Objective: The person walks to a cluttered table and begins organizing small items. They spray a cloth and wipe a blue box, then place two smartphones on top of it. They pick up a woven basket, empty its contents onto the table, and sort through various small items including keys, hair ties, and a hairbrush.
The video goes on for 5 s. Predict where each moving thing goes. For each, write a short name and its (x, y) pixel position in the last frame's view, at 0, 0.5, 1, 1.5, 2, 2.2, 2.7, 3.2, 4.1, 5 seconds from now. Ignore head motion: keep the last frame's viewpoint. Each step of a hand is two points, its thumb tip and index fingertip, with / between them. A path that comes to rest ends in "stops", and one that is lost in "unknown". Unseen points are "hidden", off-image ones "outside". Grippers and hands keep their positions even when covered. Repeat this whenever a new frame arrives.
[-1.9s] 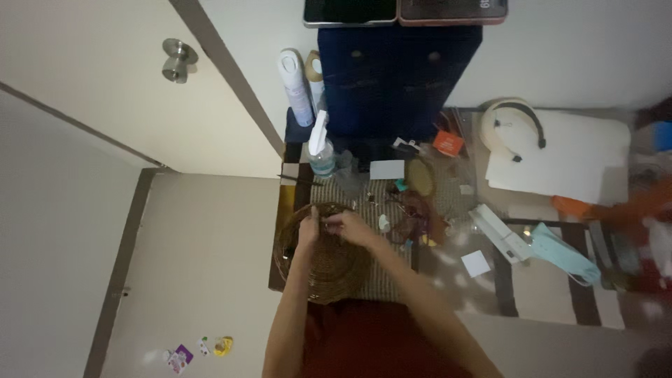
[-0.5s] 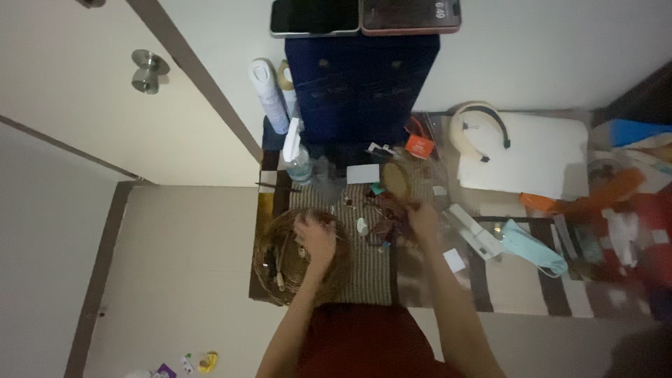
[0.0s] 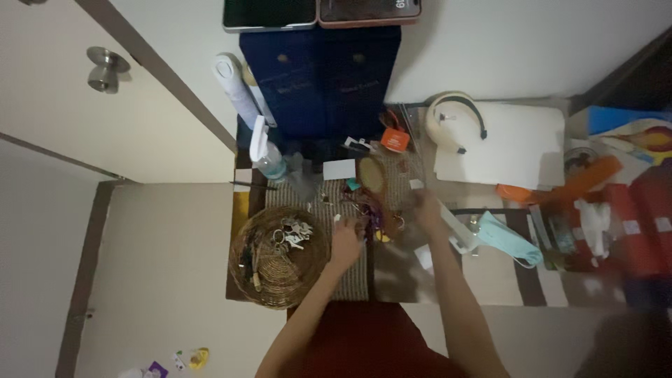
wooden hairbrush: (376, 186) (376, 186) (376, 186) (376, 186) (376, 186) (376, 186) (376, 186) (374, 186) (405, 189) (412, 196)
keychain with round yellow tag: (383, 237) (383, 237) (379, 234) (380, 220) (311, 258) (315, 255) (309, 267) (302, 275) stops
purple cable: (370, 215) (370, 215) (370, 215) (370, 215) (370, 215) (370, 215) (370, 215) (370, 215) (371, 215) (365, 178)
left hand: (362, 232)/(357, 221) (375, 234)/(375, 231) (368, 227)/(366, 223) (375, 219)/(373, 204) (321, 250)/(319, 240) (311, 262)/(309, 252) (306, 255)/(305, 250) (342, 246)/(342, 240) (363, 236)/(353, 230) (363, 197)/(351, 178)
right hand: (414, 203)/(415, 190) (390, 210)/(405, 210) (391, 222)/(402, 221) (394, 203)/(399, 201) (327, 236)/(329, 236) (321, 245)/(325, 245) (351, 222)/(352, 213) (375, 211)/(384, 208) (390, 211)/(407, 204) (391, 189)/(391, 177)

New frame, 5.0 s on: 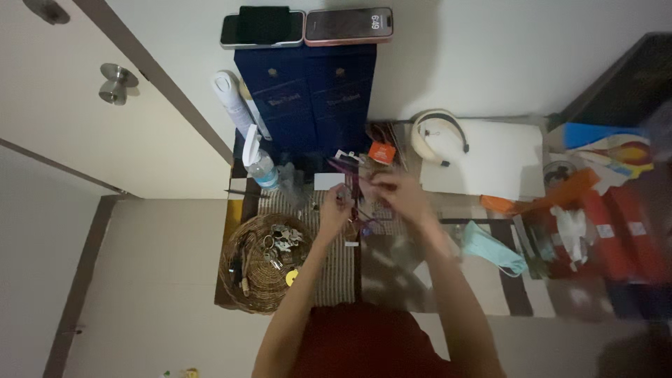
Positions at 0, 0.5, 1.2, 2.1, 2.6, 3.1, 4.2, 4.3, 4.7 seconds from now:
purple cable: (353, 184) (359, 159) (370, 175) (349, 154) (374, 169) (402, 159) (354, 165) (358, 168) (368, 175)
left hand: (351, 202)/(341, 184) (345, 199)/(340, 189) (331, 171)/(336, 180) (352, 163)/(363, 157) (358, 183)/(366, 188) (356, 189)/(359, 192) (338, 181)/(344, 175) (344, 183)/(349, 185) (355, 183)/(359, 192)
right hand: (373, 189)/(373, 179) (400, 165)/(394, 158) (424, 155)/(423, 151) (364, 168)/(362, 154) (402, 128)/(390, 137) (485, 75)/(456, 103) (374, 151)/(374, 159) (380, 146)/(380, 159) (399, 153)/(396, 157)

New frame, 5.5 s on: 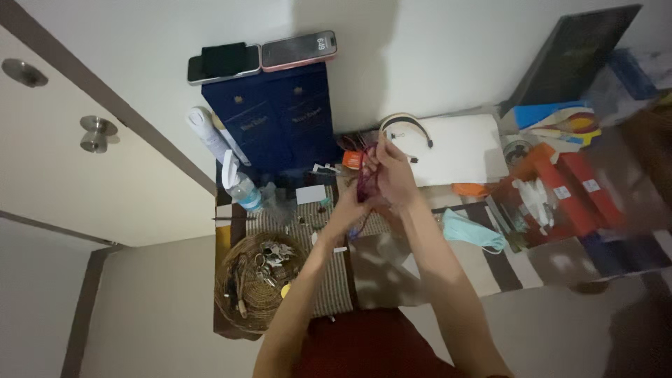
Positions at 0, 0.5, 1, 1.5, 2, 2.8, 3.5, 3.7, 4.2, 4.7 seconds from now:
purple cable: (368, 176) (341, 185) (338, 194) (344, 191) (353, 213) (350, 192) (349, 189) (349, 193) (349, 193) (329, 198)
left hand: (381, 197)/(373, 175) (333, 169)/(339, 192) (337, 171)/(338, 191) (336, 189)/(334, 177) (348, 226)/(352, 217) (354, 197)/(350, 189) (341, 201)/(344, 198) (350, 217)/(348, 214) (341, 197)/(346, 206) (330, 206)/(330, 219)
right hand: (379, 146)/(378, 153) (366, 189)/(358, 183) (343, 217)/(339, 202) (348, 218)/(347, 206) (352, 229)/(349, 214) (346, 168)/(349, 167) (347, 173)/(356, 172) (345, 180)/(352, 176) (340, 189)/(346, 186) (371, 214)/(376, 214)

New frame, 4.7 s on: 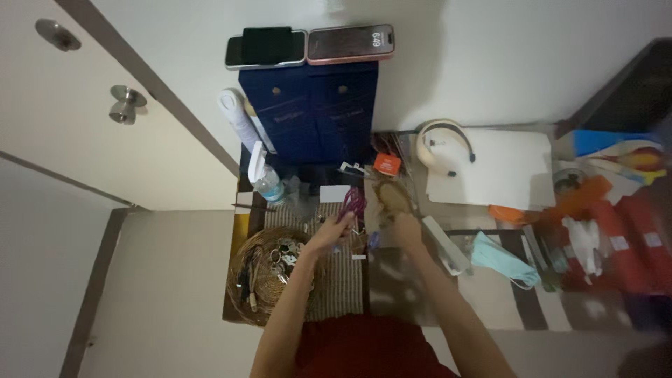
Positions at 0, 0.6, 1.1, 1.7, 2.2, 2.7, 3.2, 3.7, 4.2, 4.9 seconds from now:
purple cable: (352, 205) (346, 198) (354, 193) (354, 187) (349, 181) (355, 191) (361, 204) (354, 203) (338, 204) (265, 248)
pale rubber band: hidden (364, 207) (372, 202) (372, 204) (383, 188) (366, 183) (355, 202) (345, 207) (337, 212) hidden
left hand: (352, 214)/(351, 226) (352, 207)/(353, 213) (363, 205)/(358, 205) (363, 205)/(362, 209) (355, 191)/(359, 199) (350, 191)/(355, 213) (354, 205)/(363, 210) (349, 209)/(353, 220) (332, 215)/(336, 211) (269, 262)/(252, 248)
right hand: (391, 223)/(396, 223) (364, 210)/(368, 211) (375, 204)/(372, 207) (372, 207)/(366, 200) (380, 191)/(373, 177) (358, 191)/(360, 168) (351, 208)/(355, 202) (345, 217)/(348, 199) (338, 202)/(334, 196) (267, 269)/(269, 264)

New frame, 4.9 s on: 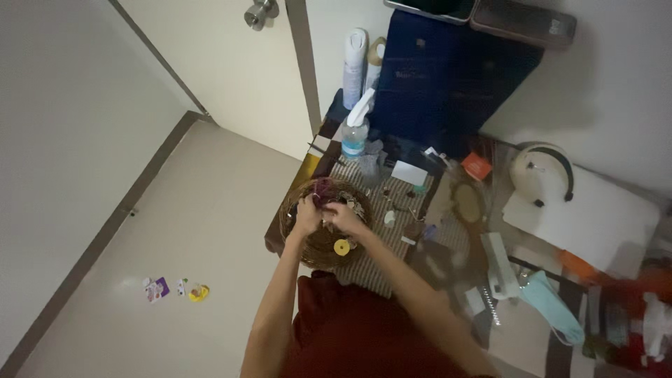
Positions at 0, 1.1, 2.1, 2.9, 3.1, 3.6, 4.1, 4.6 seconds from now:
small blue clip: (429, 232) (429, 232) (429, 232) (429, 232) (429, 232) (429, 232) (436, 231) (445, 230)
small dark brown item: (412, 230) (412, 230) (554, 259) (654, 336) (652, 336) hidden hidden hidden
left hand: (321, 209)/(310, 190) (380, 221)/(380, 212) (540, 257)/(543, 250) (625, 321)/(655, 320) (624, 325)/(661, 325) (537, 261)/(548, 255) (412, 222)/(416, 215) (392, 222)/(385, 218)
right hand: (321, 213)/(322, 210) (422, 236)/(411, 223) (565, 270)/(565, 267) (671, 350)/outside (659, 348)/(658, 350) (569, 276)/(580, 270) (441, 234)/(440, 226) (451, 227)/(452, 221)

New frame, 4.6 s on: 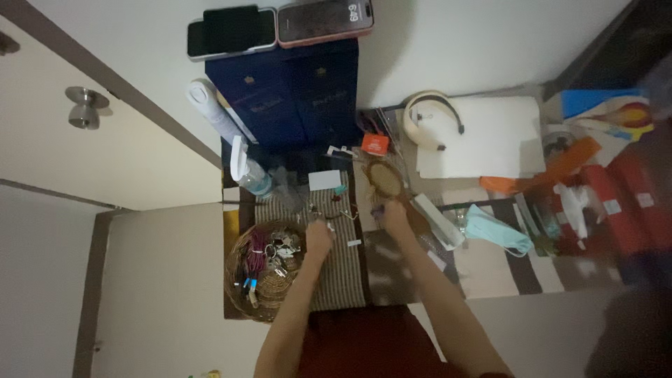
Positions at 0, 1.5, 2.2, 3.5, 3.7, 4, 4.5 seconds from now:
small white plastic piece: (330, 227) (351, 198) (407, 193) (430, 196) (410, 189) (354, 189) (306, 207)
left hand: (330, 230)/(323, 230) (341, 200)/(347, 198) (399, 191)/(393, 200) (423, 196)/(422, 200) (396, 189)/(398, 193) (344, 187)/(349, 186) (293, 205)/(304, 189)
right hand: (380, 208)/(379, 202) (375, 204)/(375, 197) (432, 199)/(431, 193) (507, 197)/(512, 190) (424, 198)/(414, 185) (368, 188)/(363, 179) (314, 211)/(313, 208)

